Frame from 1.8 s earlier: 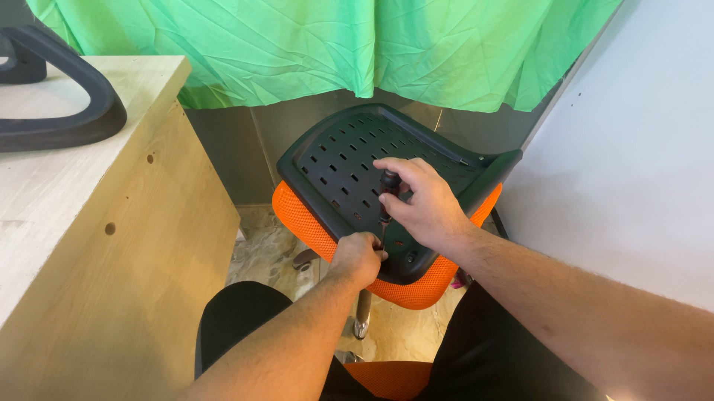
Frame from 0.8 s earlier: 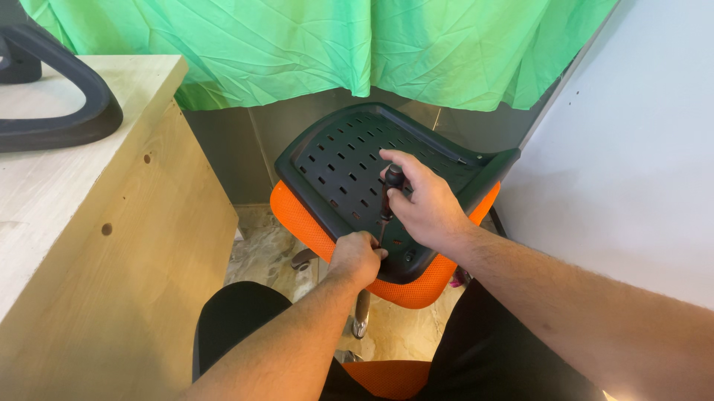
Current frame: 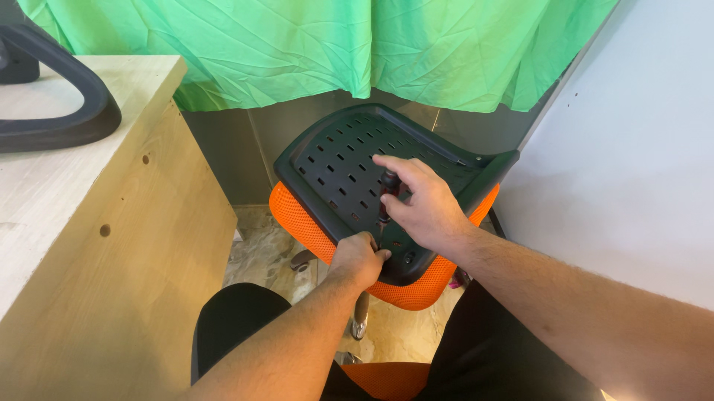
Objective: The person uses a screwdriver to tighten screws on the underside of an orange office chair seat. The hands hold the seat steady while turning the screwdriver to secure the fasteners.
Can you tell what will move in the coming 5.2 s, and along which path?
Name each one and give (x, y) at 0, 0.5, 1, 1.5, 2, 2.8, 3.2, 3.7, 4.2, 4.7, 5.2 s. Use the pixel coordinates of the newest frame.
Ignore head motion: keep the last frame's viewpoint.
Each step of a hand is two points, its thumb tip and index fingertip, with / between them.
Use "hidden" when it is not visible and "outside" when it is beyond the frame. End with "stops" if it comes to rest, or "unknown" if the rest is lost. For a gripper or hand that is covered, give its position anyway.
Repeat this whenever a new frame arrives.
red and black screwdriver: (386, 200) (384, 201) (387, 200) (388, 199) (388, 198) (387, 199) (388, 199) (386, 199) (390, 198) (395, 192) (423, 205)
left hand: (387, 255)/(373, 256) (384, 256)/(373, 251) (386, 251)/(376, 251) (388, 253)/(378, 252) (388, 253)/(379, 250) (389, 254)/(376, 252) (385, 256)/(377, 250) (386, 254)/(376, 252) (375, 252)/(380, 248) (380, 243)/(370, 243) (405, 253)/(397, 255)
right hand: (388, 201)/(376, 160) (389, 199)/(375, 163) (388, 195)/(378, 158) (391, 196)/(376, 152) (389, 201)/(380, 155) (393, 198)/(380, 154) (394, 199)/(383, 157) (392, 199)/(379, 155) (392, 197)/(382, 152) (394, 197)/(404, 145) (419, 202)/(431, 177)

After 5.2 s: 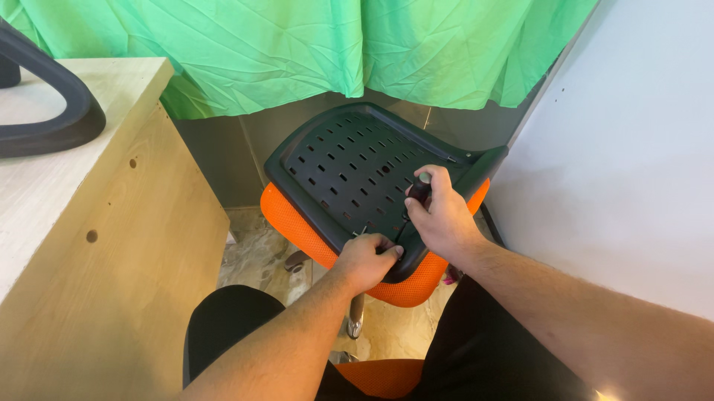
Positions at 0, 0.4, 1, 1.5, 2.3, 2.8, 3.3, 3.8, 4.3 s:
red and black screwdriver: (413, 204) (423, 197) stops
right hand: (409, 201)/(421, 176) (420, 191)/(433, 167) (420, 190)/(434, 166) (417, 192)/(431, 168) (420, 190)/(435, 165) (422, 189)/(438, 166) (414, 195)/(424, 168) (414, 195)/(425, 168) (417, 193)/(430, 167)

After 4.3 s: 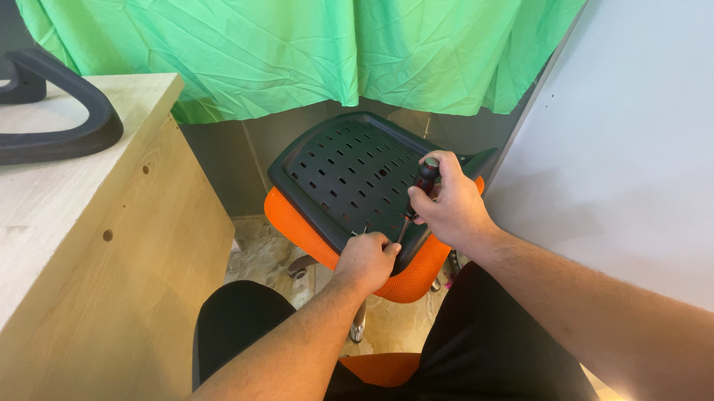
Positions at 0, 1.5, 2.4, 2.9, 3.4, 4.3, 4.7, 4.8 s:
red and black screwdriver: (417, 195) (408, 194) (405, 195) (405, 195) (401, 198) stops
left hand: (398, 247)/(388, 254) (402, 245)/(395, 246) (411, 202)/(406, 191) (414, 211)/(402, 203) (406, 205)/(404, 196) (413, 204)/(412, 191) (407, 215)/(393, 208) (408, 209)/(401, 199)
right hand: (411, 189)/(423, 166) (405, 191)/(406, 154) (407, 186)/(399, 157) (407, 189)/(403, 159) (411, 175)/(394, 157) (411, 169)/(397, 159) (399, 178)/(391, 164) (409, 174)/(398, 156)

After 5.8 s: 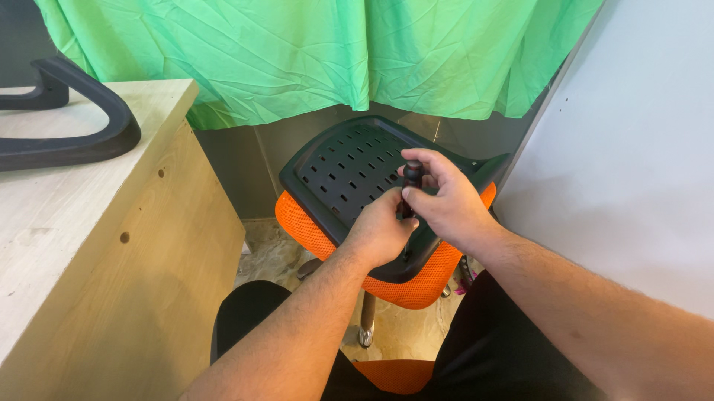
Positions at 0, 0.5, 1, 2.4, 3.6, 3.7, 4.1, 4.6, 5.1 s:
left hand: (418, 220)/(412, 202) (419, 215)/(414, 201) (418, 214)/(414, 199) (415, 197)/(422, 193) (420, 202)/(418, 198) (417, 209)/(410, 202) (419, 198)/(425, 192) stops
right hand: (408, 192)/(404, 156) (414, 194)/(409, 154) (415, 192)/(411, 152) (424, 174)/(405, 155) (419, 160)/(403, 154) (416, 162)/(404, 154) (432, 158)/(414, 151) stops

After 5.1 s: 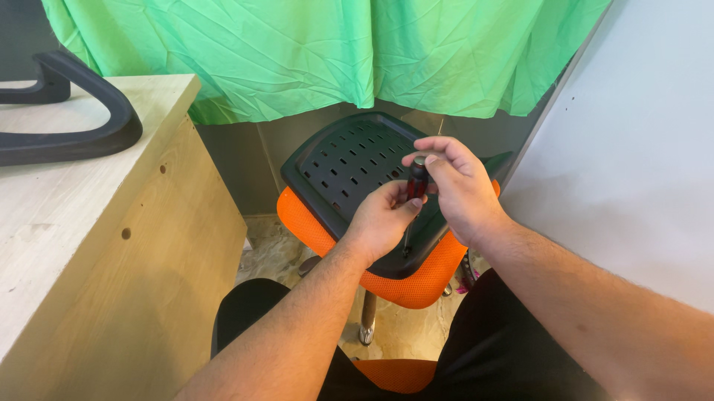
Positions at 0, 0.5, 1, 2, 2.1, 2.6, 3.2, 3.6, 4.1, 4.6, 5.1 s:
left hand: (423, 198)/(426, 189) (420, 197)/(426, 189) (401, 249)/(407, 242) (403, 251)/(399, 244) (402, 249)/(402, 243) (400, 246)/(401, 243) (402, 249)/(400, 245) (404, 249)/(400, 244) (402, 246)/(398, 242) (422, 205)/(418, 193) (419, 205)/(414, 193)
right hand: (434, 157)/(419, 149) (430, 158)/(416, 151) (423, 159)/(410, 153) (433, 159)/(414, 153) (422, 160)/(412, 151) (435, 158)/(419, 153) (431, 160)/(415, 151) (422, 163)/(409, 151) (423, 166)/(411, 152) (420, 162)/(408, 153) (418, 167)/(411, 149)

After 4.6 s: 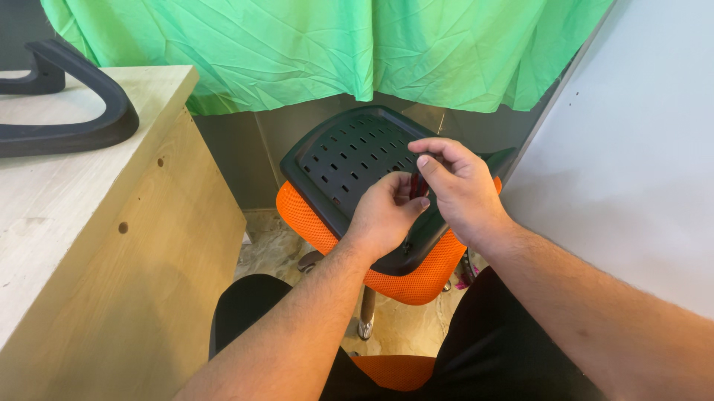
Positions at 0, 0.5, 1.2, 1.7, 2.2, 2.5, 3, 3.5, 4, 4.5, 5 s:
right hand: (423, 158)/(411, 148) (421, 163)/(414, 144) (421, 165)/(414, 144) (422, 158)/(412, 142) (438, 153)/(419, 145) (435, 152)/(418, 144) (438, 158)/(422, 145) (430, 163)/(423, 139) (425, 166)/(420, 140) (421, 161)/(411, 143) (425, 159)/(413, 144)

